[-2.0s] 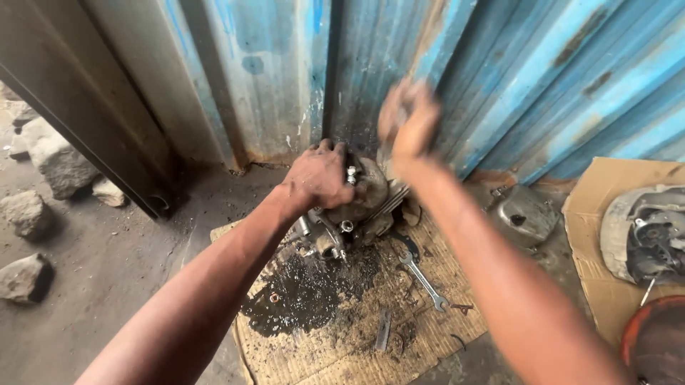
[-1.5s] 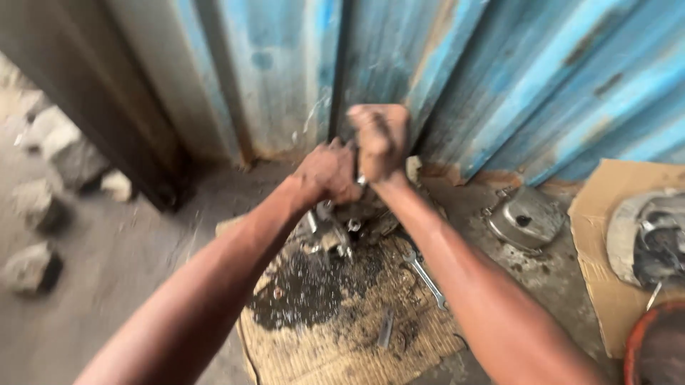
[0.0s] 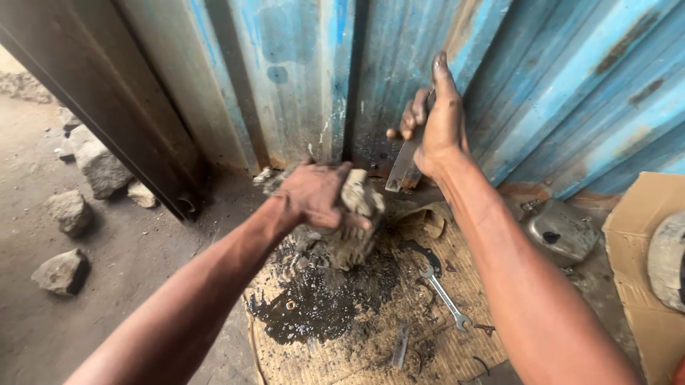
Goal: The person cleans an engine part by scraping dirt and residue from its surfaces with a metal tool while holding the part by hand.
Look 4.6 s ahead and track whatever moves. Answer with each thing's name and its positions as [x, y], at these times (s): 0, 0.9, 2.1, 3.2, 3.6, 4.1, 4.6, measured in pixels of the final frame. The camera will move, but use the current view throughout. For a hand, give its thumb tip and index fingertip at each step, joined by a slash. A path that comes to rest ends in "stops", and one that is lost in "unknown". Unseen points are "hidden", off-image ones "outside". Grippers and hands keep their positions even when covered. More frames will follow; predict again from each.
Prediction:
greasy engine cylinder head: [340, 222] [339, 231] [345, 230] [352, 230] stops
flat metal scraper blade: [405, 158] [363, 178] [374, 150] [390, 168] [398, 158] [395, 170] [384, 162]
left hand: [375, 231]/[353, 157] [364, 224]/[353, 169] [383, 226]/[363, 201] [395, 230]/[367, 192] [396, 217]/[374, 195] [409, 238]/[371, 203] [379, 209]/[365, 201]
right hand: [443, 57]/[424, 108] [372, 93]/[378, 124] [376, 117]/[378, 148] [416, 89]/[412, 115] [433, 79]/[430, 111] [404, 96]/[404, 113] [413, 95]/[411, 113]

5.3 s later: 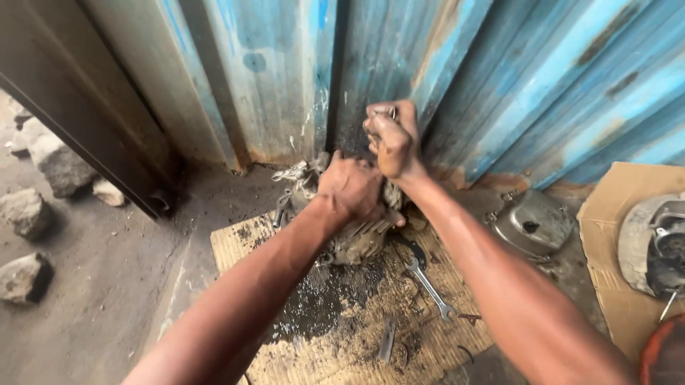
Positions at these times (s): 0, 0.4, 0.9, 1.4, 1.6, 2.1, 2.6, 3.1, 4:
greasy engine cylinder head: [351, 222] [345, 222] [347, 223] [341, 226] [344, 229] [321, 214] [325, 220] [335, 223] [345, 230]
flat metal scraper blade: [390, 120] [397, 163] [399, 162] [405, 160] [392, 163] [403, 160] [397, 161] [409, 160] [407, 172]
left hand: [397, 208]/[362, 195] [394, 209]/[353, 177] [379, 210]/[359, 179] [372, 209]/[356, 168] [391, 231]/[352, 184] [389, 209]/[361, 163] [398, 220]/[383, 178] [387, 217]/[395, 181] [405, 221]/[408, 187]
right hand: [380, 112]/[378, 110] [403, 101]/[402, 97] [422, 84]/[405, 108] [427, 73]/[427, 85] [397, 71]/[396, 81] [413, 76]/[425, 82] [411, 79]/[416, 89] [417, 78]/[422, 95] [422, 97]/[433, 110]

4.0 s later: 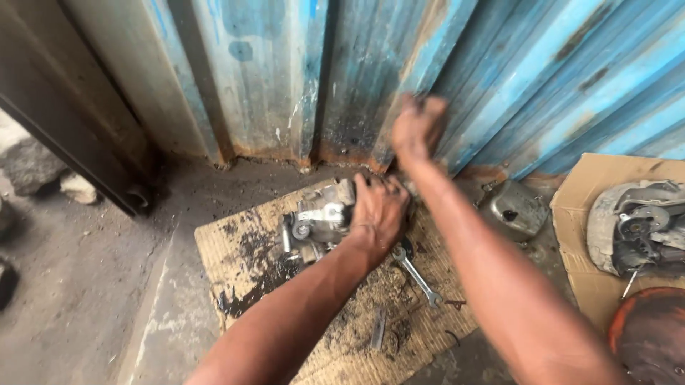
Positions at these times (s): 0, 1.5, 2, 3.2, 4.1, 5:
greasy engine cylinder head: [334, 219] [340, 216] [342, 221] [352, 230] [350, 228] [337, 217]
flat metal scraper blade: [394, 163] [410, 153] [398, 156] [422, 137] [426, 140] [411, 161]
left hand: [393, 209]/[396, 176] [373, 217]/[346, 185] [360, 213]/[352, 189] [390, 242]/[355, 208] [389, 248]/[357, 214] [356, 198]/[341, 175]
right hand: [409, 89]/[420, 101] [438, 77]/[413, 101] [439, 63]/[417, 97] [492, 40]/[461, 70] [494, 45]/[468, 75] [454, 83]/[433, 101]

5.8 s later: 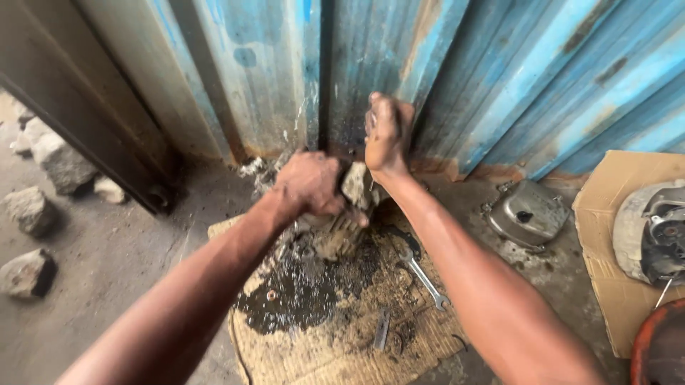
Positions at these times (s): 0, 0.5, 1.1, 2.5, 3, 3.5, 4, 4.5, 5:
greasy engine cylinder head: [330, 219] [332, 219] [326, 218] [321, 210] [324, 209] [321, 209] [313, 208] [301, 209] [312, 210]
flat metal scraper blade: [372, 180] [378, 157] [389, 153] [378, 152] [367, 168] [382, 144] [367, 171] [355, 167] [344, 162]
left hand: [352, 197]/[330, 183] [339, 196]/[332, 184] [362, 214]/[334, 163] [340, 176]/[312, 158] [339, 177]/[317, 148] [329, 174]/[310, 153] [347, 147]/[300, 144] [328, 141]/[299, 163] [330, 139]/[324, 167]
right hand: [382, 91]/[381, 121] [420, 73]/[410, 102] [433, 81]/[429, 108] [431, 78]/[406, 105] [401, 103]/[383, 121] [436, 74]/[409, 94] [411, 111]/[399, 131] [400, 101]/[390, 125] [388, 89]/[368, 110]

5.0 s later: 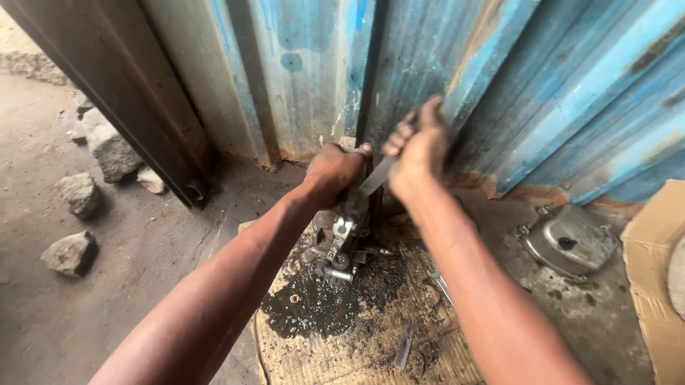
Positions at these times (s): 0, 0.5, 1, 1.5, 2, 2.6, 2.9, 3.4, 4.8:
greasy engine cylinder head: [342, 219] [349, 222] [349, 225] [353, 226] stops
flat metal scraper blade: [380, 173] [383, 175] [381, 182] [381, 190] [391, 188] [394, 186] [379, 189] [382, 186] [397, 169]
left hand: [366, 149]/[357, 176] [376, 153]/[362, 170] [371, 165]/[367, 174] [378, 163]/[370, 172] [382, 164]/[372, 175] [390, 155]/[366, 173] [377, 159]/[360, 165] [380, 160]/[360, 166] [382, 155]/[366, 172]
right hand: [431, 101]/[410, 122] [447, 97]/[419, 118] [441, 96]/[418, 111] [434, 102]/[414, 123] [447, 108]/[422, 130] [463, 112]/[437, 132] [430, 115]/[409, 134] [439, 90]/[414, 117] [454, 90]/[430, 115]

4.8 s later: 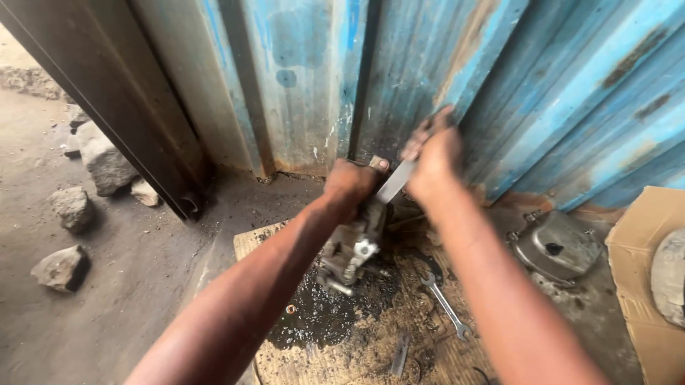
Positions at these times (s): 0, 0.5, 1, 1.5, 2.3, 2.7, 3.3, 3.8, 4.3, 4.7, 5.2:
greasy engine cylinder head: [356, 233] [361, 244] [357, 248] [355, 246] [356, 241] [359, 236] [372, 233] [364, 237] [364, 231] [363, 231] [359, 228]
flat metal scraper blade: [397, 180] [387, 191] [386, 201] [385, 205] [384, 187] [396, 154] [397, 178] [381, 182] [382, 183] [384, 164] [381, 173]
left hand: [382, 166]/[366, 182] [377, 161]/[368, 183] [379, 161]/[362, 176] [383, 163]/[359, 172] [367, 173]/[370, 191] [364, 174]/[372, 187] [371, 165]/[377, 180] [366, 173]/[374, 182] [376, 177]/[375, 177] [368, 174]/[373, 182] [373, 163]/[370, 177]
right hand: [451, 104]/[428, 128] [416, 115]/[407, 132] [422, 128]/[406, 143] [426, 144]/[410, 153] [427, 116]/[409, 133] [427, 106]/[395, 142] [429, 119]/[431, 159] [400, 130]/[399, 164] [395, 130]/[394, 166] [403, 115]/[397, 147] [392, 130]/[391, 165]

